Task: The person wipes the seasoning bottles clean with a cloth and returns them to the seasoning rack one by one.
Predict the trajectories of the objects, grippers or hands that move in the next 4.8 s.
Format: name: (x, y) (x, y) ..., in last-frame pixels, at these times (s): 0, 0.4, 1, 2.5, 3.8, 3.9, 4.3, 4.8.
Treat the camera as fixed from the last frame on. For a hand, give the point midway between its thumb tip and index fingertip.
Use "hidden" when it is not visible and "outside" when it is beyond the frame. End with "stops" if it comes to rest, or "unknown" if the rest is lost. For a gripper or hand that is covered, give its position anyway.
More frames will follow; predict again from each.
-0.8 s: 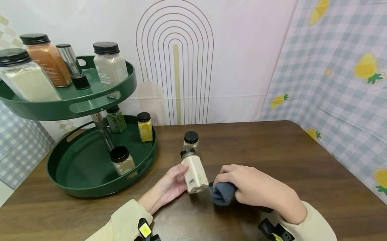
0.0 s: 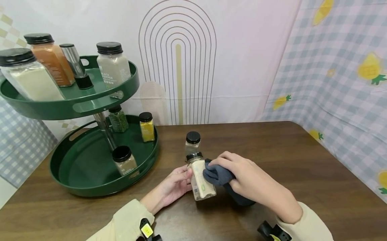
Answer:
small jar of cream powder with black lid: (201, 177) (197, 170) (196, 167) (200, 180) (199, 179) (199, 179) (202, 177) (204, 178)
blue-gray cloth: (226, 180) (232, 186) (233, 173) (216, 167) (220, 172) (221, 172) (228, 173) (235, 165)
left hand: (198, 167) (194, 162) (193, 160) (204, 176) stops
right hand: (223, 171) (230, 180) (228, 160) (218, 158) (222, 164) (223, 165) (230, 164) (236, 158)

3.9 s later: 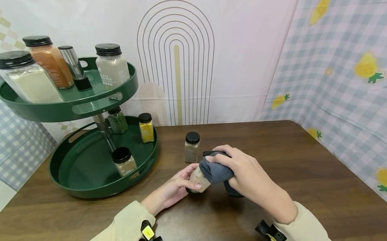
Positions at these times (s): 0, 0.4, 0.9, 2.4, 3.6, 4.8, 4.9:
small jar of cream powder with black lid: (199, 179) (202, 177) (204, 178) (201, 177) (206, 181) (197, 170) (198, 171)
blue-gray cloth: (221, 172) (228, 172) (235, 164) (230, 176) (229, 173) (240, 174) (240, 170)
left hand: (204, 176) (204, 176) (205, 178) (206, 175) (210, 179) (197, 159) (197, 160)
right hand: (222, 165) (229, 164) (236, 158) (230, 167) (229, 163) (236, 164) (236, 158)

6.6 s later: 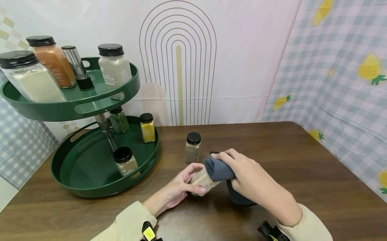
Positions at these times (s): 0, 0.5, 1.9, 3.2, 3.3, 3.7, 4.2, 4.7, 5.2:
small jar of cream powder with black lid: (204, 181) (205, 178) (200, 180) (205, 168) (202, 164) (173, 146) (127, 150) (112, 160) (117, 159)
blue-gray cloth: (226, 174) (240, 177) (226, 171) (229, 188) (226, 189) (248, 190) stops
left hand: (207, 178) (206, 178) (205, 174) (208, 168) (204, 163) (173, 141) (134, 137) (118, 147) (122, 148)
right hand: (226, 165) (239, 169) (227, 160) (225, 185) (219, 186) (172, 198) (123, 200) (125, 199) (144, 176)

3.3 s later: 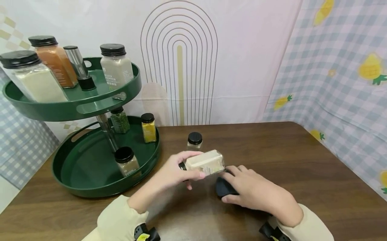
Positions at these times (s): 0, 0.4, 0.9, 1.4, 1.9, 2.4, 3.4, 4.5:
small jar of cream powder with black lid: (203, 164) (175, 146) (129, 150) (113, 160) (118, 159) (125, 160) (137, 154) (144, 151)
blue-gray cloth: (227, 189) (250, 190) stops
left hand: (205, 163) (174, 141) (136, 137) (120, 147) (124, 148) (130, 152) (143, 153) (148, 144)
right hand: (221, 186) (173, 198) (124, 200) (126, 199) (145, 176) (136, 188) (153, 172) (162, 176)

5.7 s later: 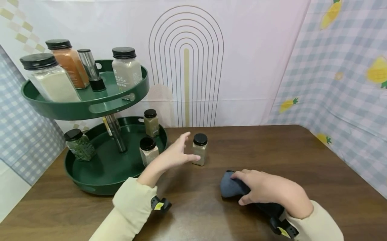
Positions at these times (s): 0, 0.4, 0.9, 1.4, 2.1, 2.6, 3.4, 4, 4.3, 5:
blue-gray cloth: (245, 191) (238, 188) (241, 183) (243, 160) (223, 169) (231, 164) (222, 165) (236, 167) (243, 174) (227, 173)
small jar of gray-beige powder with black lid: (200, 149) (199, 149) (197, 152) (208, 157) (204, 177) (209, 174) (206, 177) (212, 174) (212, 174) (207, 173)
left hand: (195, 143) (202, 144) (202, 151) (212, 158) (214, 173) (215, 174) (214, 173) (216, 176) (215, 176) (213, 174)
right hand: (235, 189) (234, 185) (238, 176) (239, 146) (226, 165) (232, 160) (226, 162) (235, 159) (241, 164) (232, 171)

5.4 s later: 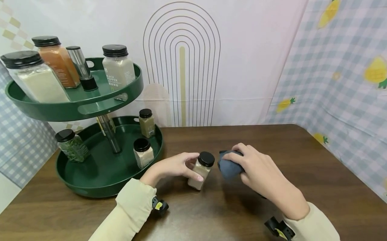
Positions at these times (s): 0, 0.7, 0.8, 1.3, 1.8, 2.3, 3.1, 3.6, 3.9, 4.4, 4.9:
blue-gray cloth: (232, 167) (220, 170) (222, 171) (235, 170) (222, 169) (230, 166) (217, 173) (228, 165) (235, 162) (225, 168) (234, 168)
small jar of gray-beige powder with black lid: (201, 171) (201, 176) (201, 175) (204, 172) (202, 177) (205, 174) (199, 180) (206, 176) stops
left hand: (206, 170) (211, 174) (211, 174) (209, 174) (210, 174) (210, 176) stops
right hand: (234, 163) (226, 167) (227, 168) (238, 165) (226, 164) (234, 163) (222, 170) (231, 161) (237, 159) (224, 162) (237, 163)

